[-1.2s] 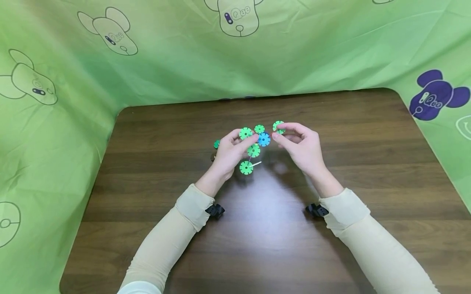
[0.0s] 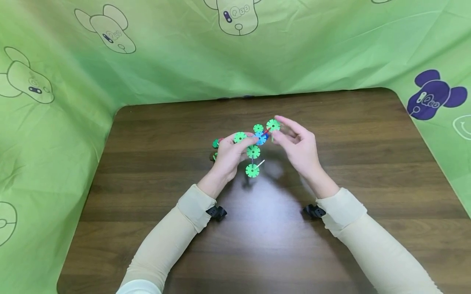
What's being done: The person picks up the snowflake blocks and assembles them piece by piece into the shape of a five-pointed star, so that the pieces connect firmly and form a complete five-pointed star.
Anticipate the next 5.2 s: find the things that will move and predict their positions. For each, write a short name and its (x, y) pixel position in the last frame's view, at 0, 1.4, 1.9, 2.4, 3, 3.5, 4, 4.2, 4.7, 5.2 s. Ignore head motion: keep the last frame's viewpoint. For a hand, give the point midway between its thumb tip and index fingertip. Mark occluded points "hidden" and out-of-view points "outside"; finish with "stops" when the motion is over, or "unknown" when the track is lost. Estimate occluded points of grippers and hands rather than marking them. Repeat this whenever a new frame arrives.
multicolored snowflake block star assembly: (255, 146) (252, 146) (253, 146) (256, 146) (259, 150) (258, 153) (258, 155) (257, 156) (236, 162) (208, 167)
dark blue snowflake block: hidden (268, 138) (272, 136) (273, 137) (271, 139) (268, 142) (268, 146) (267, 145) (245, 151) (217, 156)
left hand: (269, 138) (261, 139) (262, 140) (266, 141) (269, 137) (273, 134) (275, 137) (274, 137) (250, 145) (220, 154)
right hand: (288, 124) (280, 137) (286, 135) (286, 136) (285, 138) (283, 141) (284, 142) (282, 142) (266, 140) (244, 147)

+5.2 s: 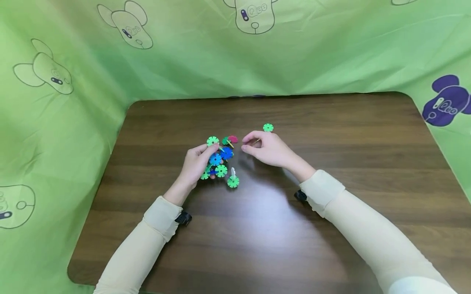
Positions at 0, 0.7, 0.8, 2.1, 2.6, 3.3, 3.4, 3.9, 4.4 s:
multicolored snowflake block star assembly: (219, 164) (200, 172) (200, 172) (247, 165) (252, 164) (254, 159) (255, 158) (258, 158) (262, 157)
dark blue snowflake block: (227, 154) (208, 160) (209, 161) (258, 154) (262, 156) (263, 150) (263, 148) (266, 146) (264, 143)
brown and green snowflake block section: hidden (224, 153) (224, 152) (266, 146) (272, 150) (280, 142) (279, 141) (281, 136) (280, 136)
left hand: (230, 151) (214, 156) (214, 156) (261, 151) (268, 151) (264, 148) (264, 147) (266, 147) (278, 150)
right hand: (254, 146) (236, 156) (236, 155) (273, 138) (274, 144) (288, 131) (290, 130) (294, 127) (293, 127)

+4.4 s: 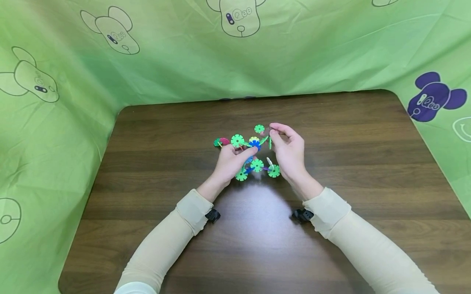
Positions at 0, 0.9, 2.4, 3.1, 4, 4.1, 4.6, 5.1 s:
multicolored snowflake block star assembly: (252, 159) (253, 159) (239, 154) (242, 152) (246, 149) (247, 148) (252, 148) (257, 155)
dark blue snowflake block: (255, 145) (254, 145) (240, 143) (242, 141) (245, 135) (246, 134) (249, 136) (250, 144)
brown and green snowflake block section: (268, 138) (266, 140) (252, 132) (255, 131) (256, 124) (256, 124) (256, 121) (251, 127)
green snowflake block: (259, 129) (259, 129) (262, 128) (264, 132) (265, 141) stops
left hand: (269, 151) (269, 150) (252, 141) (255, 140) (258, 136) (258, 136) (263, 137) (262, 140)
right hand: (282, 128) (282, 132) (273, 129) (277, 131) (281, 139) stops

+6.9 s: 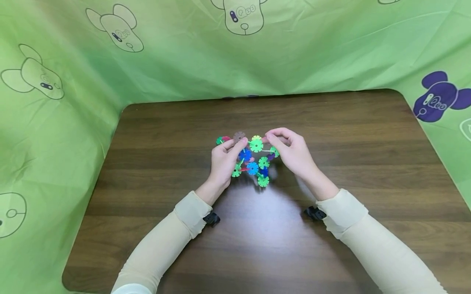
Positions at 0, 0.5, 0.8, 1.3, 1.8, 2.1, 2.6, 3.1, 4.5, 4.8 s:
multicolored snowflake block star assembly: (254, 161) (239, 163) (223, 163) (201, 168) (200, 168) (203, 168) (217, 164) (238, 160) (256, 160) (255, 161)
dark blue snowflake block: (245, 155) (230, 157) (213, 158) (190, 162) (189, 162) (192, 162) (206, 158) (229, 156) (248, 157) (247, 159)
brown and green snowflake block section: (241, 139) (226, 141) (208, 141) (184, 147) (184, 147) (186, 146) (201, 141) (224, 137) (241, 138) (239, 142)
green snowflake block: (256, 145) (241, 148) (223, 148) (201, 153) (199, 153) (202, 153) (216, 149) (239, 145) (257, 143) (256, 146)
pink, green and yellow snowflake block section: (223, 140) (223, 140) (223, 140) (223, 140) (218, 141) (221, 140) (243, 134) (264, 131) (271, 138) (269, 140)
left hand: (259, 144) (243, 147) (226, 147) (205, 149) (203, 147) (205, 147) (220, 141) (248, 141) (267, 144) (266, 145)
right hand: (278, 136) (272, 133) (260, 131) (237, 134) (234, 142) (237, 140) (255, 132) (277, 127) (285, 131) (281, 133)

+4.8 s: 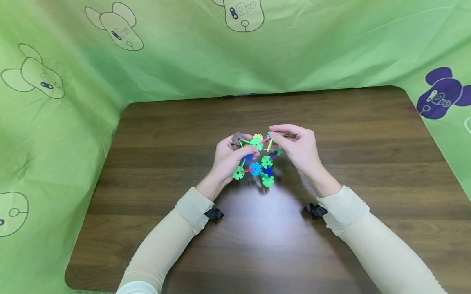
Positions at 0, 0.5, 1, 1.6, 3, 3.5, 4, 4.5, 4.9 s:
multicolored snowflake block star assembly: (256, 160) (244, 158) (245, 155) (251, 154) (259, 148) (261, 149) stops
dark blue snowflake block: (248, 158) (232, 156) (232, 155) (240, 160) (251, 155) (253, 156) (258, 160) stops
brown and green snowflake block section: (239, 140) (225, 140) (222, 139) (229, 153) (239, 151) (241, 153) (245, 161) stops
green snowflake block: (257, 145) (243, 143) (241, 142) (241, 145) (248, 139) (250, 141) (253, 147) (253, 150) (254, 151)
pink, green and yellow snowflake block section: (270, 139) (256, 136) (254, 132) (248, 131) (252, 124) (252, 125) (249, 130) stops
yellow snowflake block: (258, 136) hidden hidden hidden (264, 137) stops
left hand: (267, 143) (252, 140) (248, 139) (251, 141) (259, 136) (261, 137) (265, 135) (267, 136) (270, 135)
right hand: (282, 131) (284, 123) (276, 138) (275, 139) (280, 136) (282, 135) (279, 135) (277, 138) (276, 137)

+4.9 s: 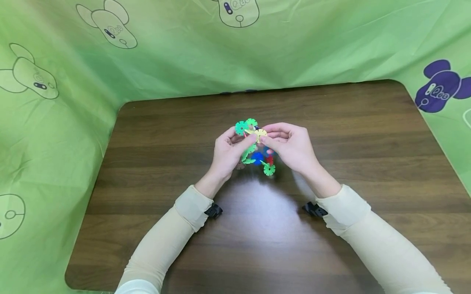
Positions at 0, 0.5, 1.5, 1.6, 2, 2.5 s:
multicolored snowflake block star assembly: (258, 149) (260, 159) (263, 164) (262, 163) (263, 160) (264, 158)
dark blue snowflake block: (258, 158) (255, 167) (251, 174) (250, 173) (251, 171) (252, 169)
green snowflake block: (251, 149) (249, 156) stops
pink, green and yellow snowflake block section: (243, 130) (246, 135) stops
yellow snowflake block: (261, 135) (262, 145) (262, 150) (260, 148) (260, 146) (264, 144)
left hand: (267, 132) (272, 141) (270, 148) (269, 147) (268, 145) (271, 144)
right hand: (273, 134) (286, 123) (284, 146) (285, 145) (287, 141) (288, 140)

